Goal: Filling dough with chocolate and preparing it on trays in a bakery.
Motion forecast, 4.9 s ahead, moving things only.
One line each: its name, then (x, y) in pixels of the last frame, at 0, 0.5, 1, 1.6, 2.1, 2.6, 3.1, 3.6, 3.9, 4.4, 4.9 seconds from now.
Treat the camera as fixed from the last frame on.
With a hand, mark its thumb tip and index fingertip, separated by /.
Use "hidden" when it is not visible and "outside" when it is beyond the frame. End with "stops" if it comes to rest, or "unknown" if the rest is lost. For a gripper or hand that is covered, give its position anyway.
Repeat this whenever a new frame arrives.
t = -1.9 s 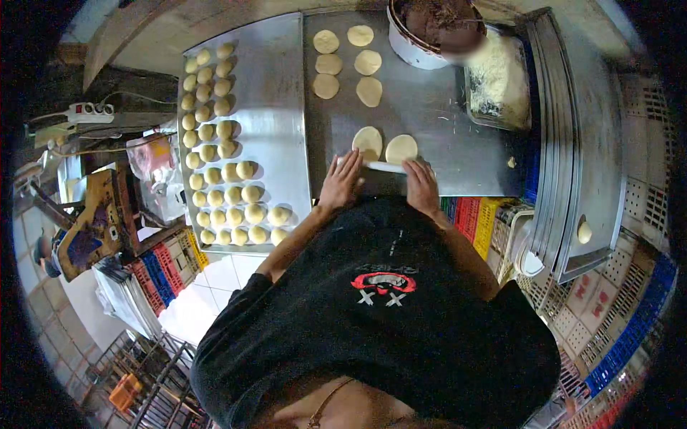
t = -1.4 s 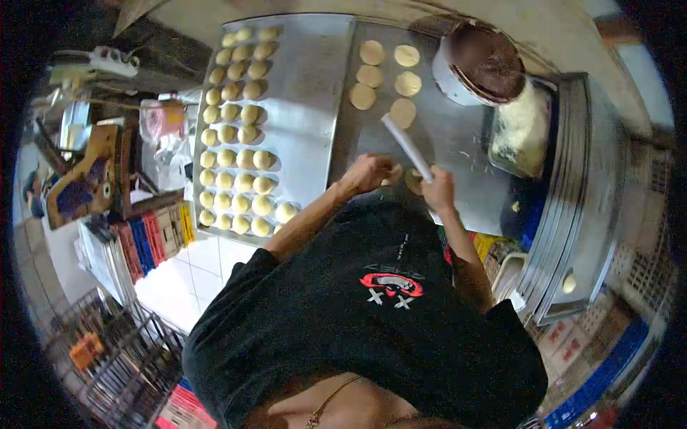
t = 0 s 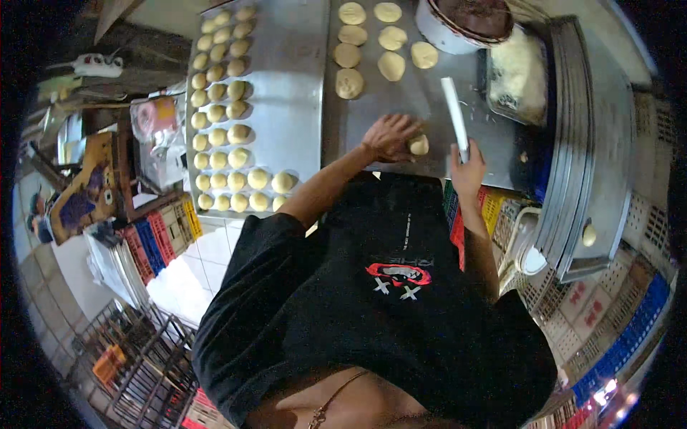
white rolling pin: (455, 118) (408, 127) (405, 149) (421, 80) (405, 110) (461, 126) (419, 146) (416, 150) (421, 140) (458, 75) (436, 108)
round dough piece: (259, 155) (259, 155) (259, 155) (369, 102) (383, 88) stops
round dough piece: (418, 144) (426, 89) stops
round dough piece: (279, 203) (279, 203) (279, 203) (279, 203) (279, 203) (279, 203) (279, 203) (279, 203) (279, 203) (372, 115) (362, 117)
round dough piece: (283, 183) (283, 183) (283, 183) (283, 183) (285, 177) (406, 148) (448, 80) stops
left hand: (411, 161)/(420, 127) (387, 106)/(374, 80) (376, 150)/(374, 125) (387, 124)/(390, 107) (297, 178)/(275, 172) (398, 163)/(400, 139) (395, 143)/(381, 111) (389, 163)/(388, 135) (373, 146)/(373, 130) (376, 133)/(377, 119) (270, 171)/(250, 171)
right hand: (458, 146)/(464, 143) (421, 114)/(442, 92) (425, 160)/(428, 143) (432, 118)/(435, 115) (436, 127)/(432, 112) (464, 155)/(468, 145) (426, 152)/(437, 131) (428, 158)/(433, 133) (444, 146)/(444, 135) (457, 99)/(460, 96) (448, 127)/(451, 120)

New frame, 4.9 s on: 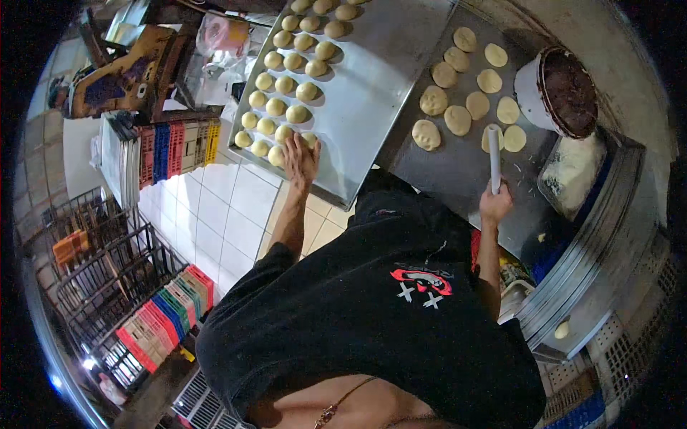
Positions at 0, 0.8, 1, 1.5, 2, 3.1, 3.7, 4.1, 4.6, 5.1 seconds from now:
white rolling pin: (495, 161) (506, 207) (476, 212) (478, 200) (523, 193) (529, 198) stops
metal spoon: hidden hidden hidden hidden hidden hidden (564, 113) (564, 128) (561, 164) (578, 118)
round dough piece: (297, 162) (297, 162) (297, 162) (297, 162) (464, 181) (485, 163) stops
round dough piece: (308, 140) (487, 211) (496, 212) (496, 212) (496, 212) (485, 119) (462, 159) (500, 120) (549, 140) (501, 181)
left hand: (317, 140)/(299, 131) (478, 207)/(493, 177) (456, 195)/(462, 168) (466, 178)/(469, 152) (461, 187)/(468, 175) (458, 79)/(490, 100) (444, 138)/(461, 143) (487, 111)/(494, 109) (524, 121)/(551, 118) (497, 166)/(499, 159)
right hand: (493, 179)/(499, 174) (502, 228)/(511, 225) (480, 215)/(492, 205) (483, 194)/(502, 182) (508, 215)/(518, 207) (587, 132)/(589, 123) (568, 143)/(566, 129) (570, 148)/(571, 140) (576, 196)/(583, 187) (589, 150)/(589, 133)

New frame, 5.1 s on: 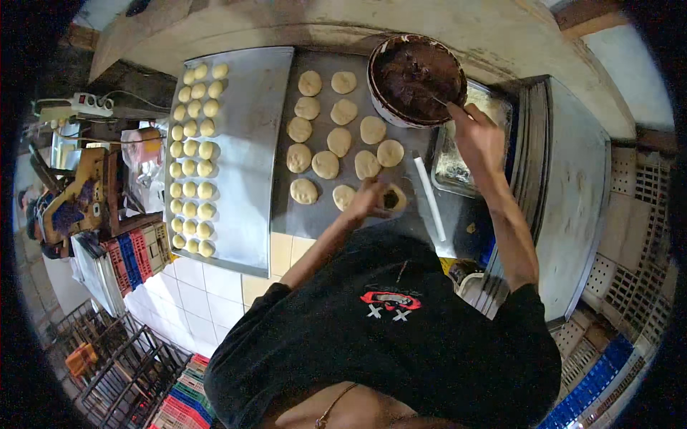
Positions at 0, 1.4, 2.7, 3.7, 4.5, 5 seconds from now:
metal spoon: (436, 99) (422, 182) (423, 123) (439, 106) (427, 118) (404, 171)
round dough piece: (325, 164) (325, 164) (325, 164) (325, 164) (323, 171) (369, 167)
round dough piece: (304, 191) (304, 191) (346, 173) (311, 204) (305, 204) (301, 204)
round dough piece: (343, 197) (337, 173) hidden (340, 207) stops
left hand: (379, 187)/(382, 179) (308, 170)/(330, 145) (327, 164)/(351, 153) (303, 189)/(292, 178) (317, 172)/(322, 165) (338, 166)/(366, 142)
right hand: (464, 124)/(455, 106) (454, 195)/(449, 187) (438, 137)/(435, 132) (464, 130)/(454, 114) (444, 130)/(443, 124) (437, 189)/(432, 181)

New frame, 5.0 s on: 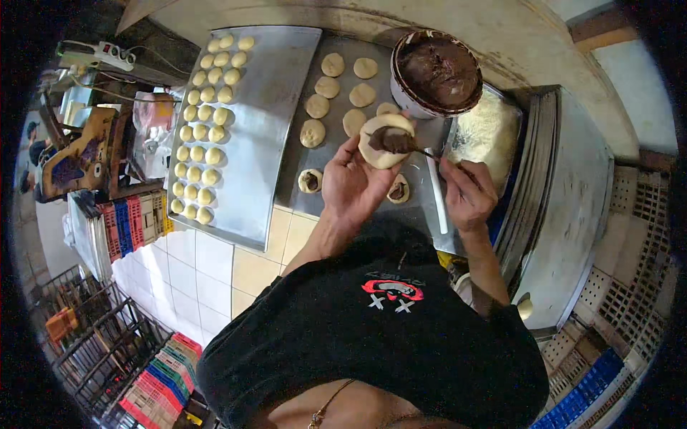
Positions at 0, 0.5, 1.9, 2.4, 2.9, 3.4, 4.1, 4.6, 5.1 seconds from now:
metal spoon: (419, 149) (456, 94) (437, 145) (464, 96) (457, 97) (443, 117) (482, 109) (469, 116) (454, 111)
round dough piece: (312, 133) (312, 133) (400, 128) (314, 141) stops
round dough piece: (386, 140) (343, 161) (338, 155) stops
round dough piece: (354, 122) (354, 122) (354, 122) (354, 122) (360, 121) (374, 126) (338, 105) (346, 124) (346, 124)
left hand: (356, 135)/(386, 116) (336, 151)/(328, 141) (368, 119)/(402, 105) (317, 133)/(314, 124) (360, 127)/(352, 115) (356, 120)/(379, 115) (318, 95)/(335, 85) (380, 146)/(378, 130) (383, 161)/(383, 146)
right hand: (448, 171)/(445, 161) (482, 115)/(476, 105) (469, 165)/(464, 152) (493, 119)/(484, 103) (478, 117)/(470, 106) (462, 138)/(459, 128) (504, 137)/(502, 126) (493, 132)/(483, 123) (473, 122)/(472, 120)

